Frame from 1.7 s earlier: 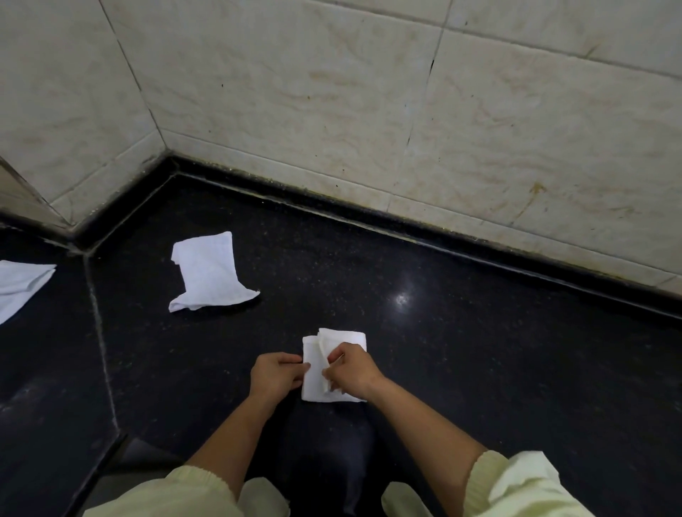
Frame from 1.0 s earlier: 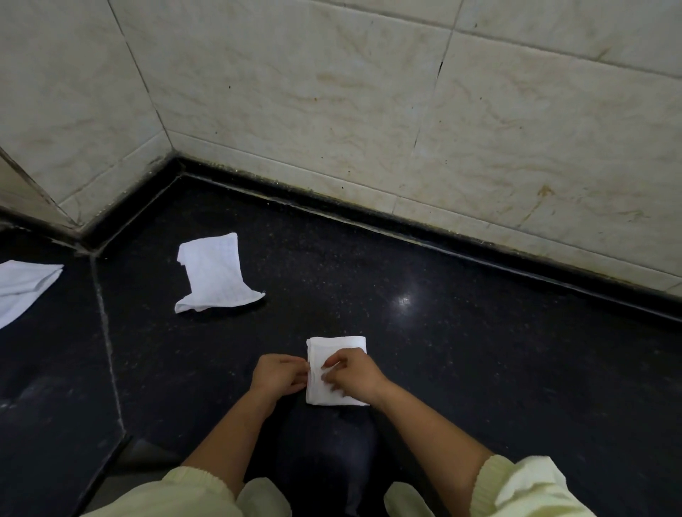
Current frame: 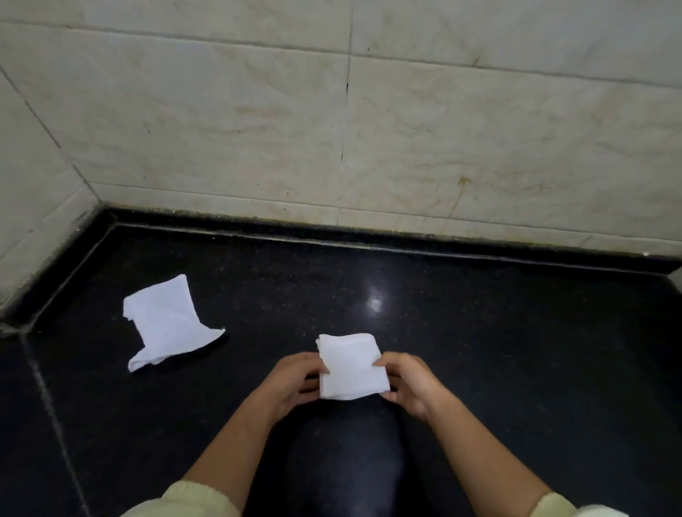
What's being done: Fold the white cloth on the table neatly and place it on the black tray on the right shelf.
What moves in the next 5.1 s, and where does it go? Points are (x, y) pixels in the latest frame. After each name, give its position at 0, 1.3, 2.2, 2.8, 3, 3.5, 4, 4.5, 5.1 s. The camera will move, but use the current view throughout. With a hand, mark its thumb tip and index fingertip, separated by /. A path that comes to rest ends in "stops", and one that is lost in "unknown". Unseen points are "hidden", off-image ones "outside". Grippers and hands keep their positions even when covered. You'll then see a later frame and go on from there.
white cloth: (352, 367) outside outside outside outside outside outside hidden hidden
left hand: (329, 371)/(334, 359) outside outside outside outside outside outside outside (350, 471)/(328, 452)
right hand: (374, 367)/(367, 363) outside outside outside outside outside outside outside (388, 426)/(365, 397)

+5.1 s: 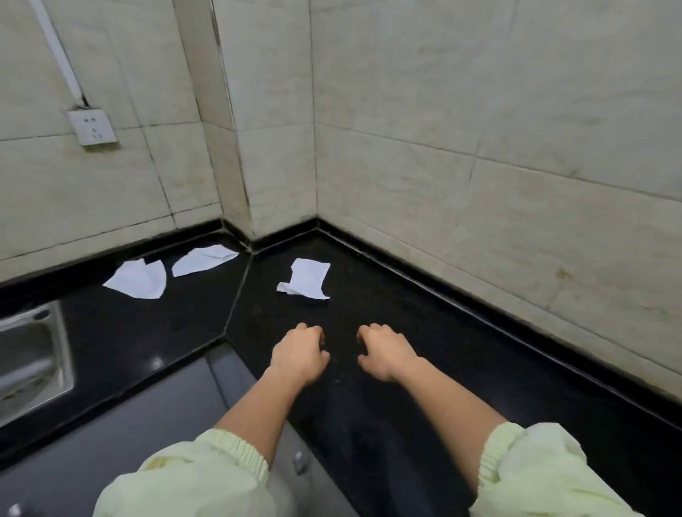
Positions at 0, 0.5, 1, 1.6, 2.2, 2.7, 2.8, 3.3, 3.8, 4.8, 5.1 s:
white cloth: (307, 279) (307, 279) (307, 279) (305, 269) (320, 271) (316, 292) (311, 309) (314, 333) (317, 336) (315, 333) (314, 331)
left hand: (325, 345)/(322, 337) (280, 299)/(280, 296) (273, 286)/(273, 279) (281, 265)/(282, 265) (293, 229)/(293, 233) (280, 261)/(274, 266) (278, 275)/(272, 280) (287, 302)/(282, 305) (292, 298)/(286, 300) (281, 320)/(280, 312) (281, 322)/(281, 313)
right hand: (361, 353)/(361, 336) (310, 303)/(314, 295) (304, 293)/(310, 283) (319, 267)/(318, 268) (349, 238)/(348, 240) (339, 277)/(340, 284) (334, 296)/(336, 304) (344, 319)/(348, 323) (348, 321)/(349, 326) (337, 341)/(339, 343) (336, 331)/(335, 334)

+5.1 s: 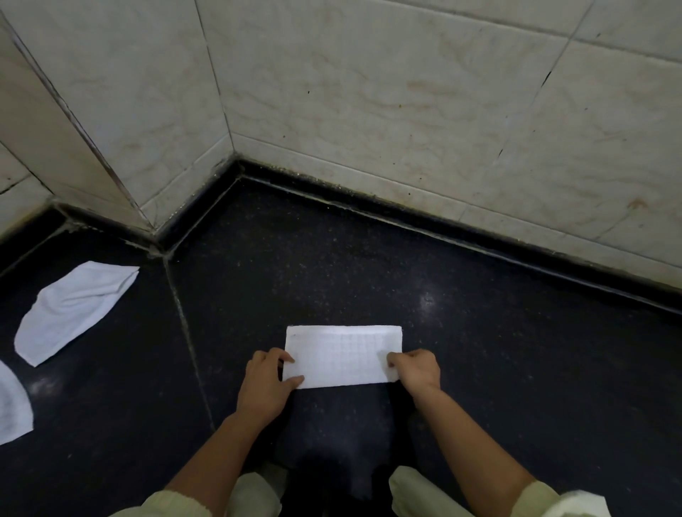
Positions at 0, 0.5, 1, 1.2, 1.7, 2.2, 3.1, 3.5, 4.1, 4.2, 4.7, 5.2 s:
white cloth: (342, 356) (331, 356) (311, 353) (310, 353) (312, 356) (317, 356) (582, 454) outside outside outside outside outside
left hand: (301, 374)/(291, 358) (290, 370)/(289, 358) (285, 354)/(290, 362) (277, 346)/(288, 365) (281, 361)/(281, 355) (300, 354)/(296, 362) (538, 448)/(539, 405) outside outside outside outside outside
right hand: (390, 359)/(398, 369) (362, 341)/(365, 338) (301, 356)/(303, 352) (294, 359)/(295, 356) (337, 348)/(329, 349) (339, 357)/(340, 356) (599, 471)/(595, 436) outside outside outside outside outside

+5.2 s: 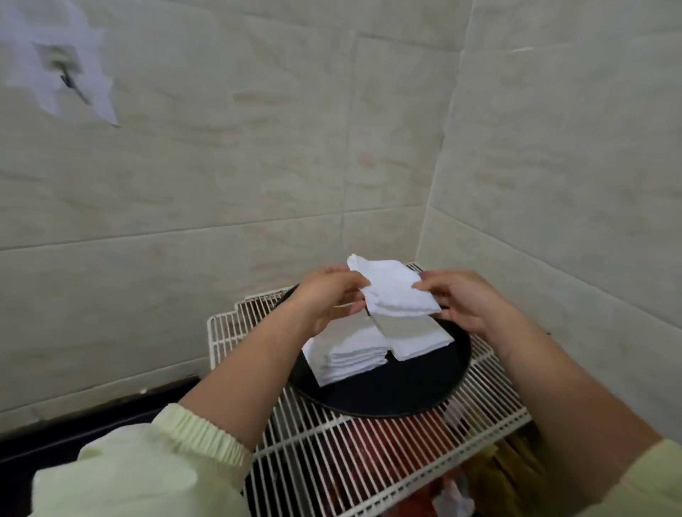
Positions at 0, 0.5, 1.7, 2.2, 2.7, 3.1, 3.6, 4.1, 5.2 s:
white cloth: (392, 288) (420, 314) (422, 328) hidden hidden hidden hidden hidden hidden
left hand: (368, 286)/(360, 275) (389, 313)/(371, 290) (248, 318)/(246, 310) outside unknown
right hand: (414, 290)/(412, 279) (434, 311)/(433, 303) (299, 304)/(298, 300) outside unknown

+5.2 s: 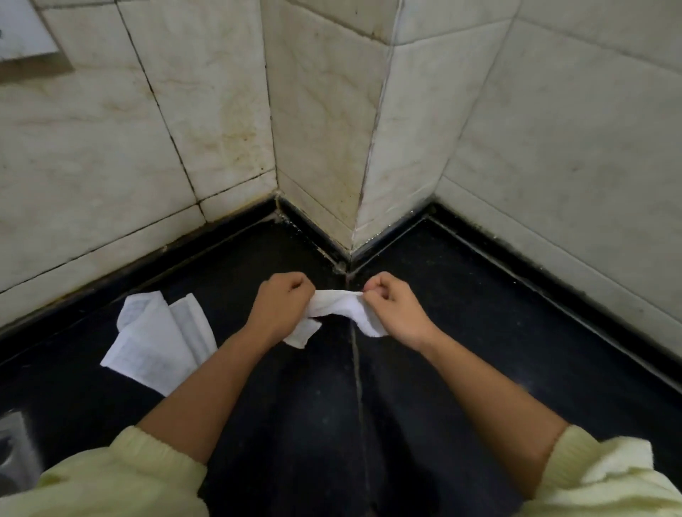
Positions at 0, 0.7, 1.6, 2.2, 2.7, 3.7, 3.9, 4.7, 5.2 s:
white cloth: (335, 306) (558, 380) (511, 481) (502, 459) (502, 454) (502, 456) (505, 457) (471, 435) (472, 437)
left hand: (305, 287)/(305, 304) (531, 359)/(517, 355) (467, 475)/(460, 459) (459, 406)/(460, 393) (459, 405)/(453, 379) (467, 464)/(449, 434) (465, 461)/(449, 435) (445, 430)/(447, 437) (439, 419)/(438, 435)
right hand: (365, 294)/(363, 297) (637, 377)/(622, 362) outside/(576, 509) (570, 460)/(595, 492) (579, 460)/(597, 472) (564, 494)/(566, 506) (574, 487)/(581, 499) (469, 435)/(468, 433) (461, 438)/(454, 445)

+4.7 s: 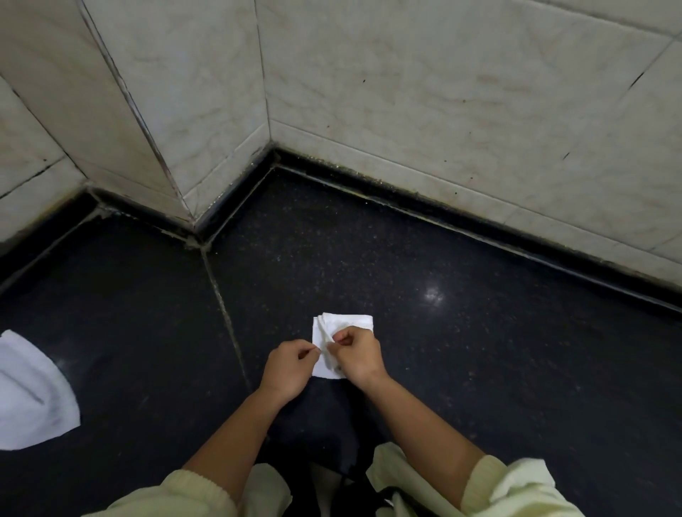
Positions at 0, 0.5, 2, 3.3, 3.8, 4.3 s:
white cloth: (342, 343) (342, 345) (450, 383) outside outside outside
left hand: (316, 349)/(321, 354) (309, 342)/(311, 356) (423, 375)/(433, 359) outside outside outside
right hand: (335, 344)/(333, 343) (328, 349)/(321, 358) (477, 398)/(461, 373) outside unknown

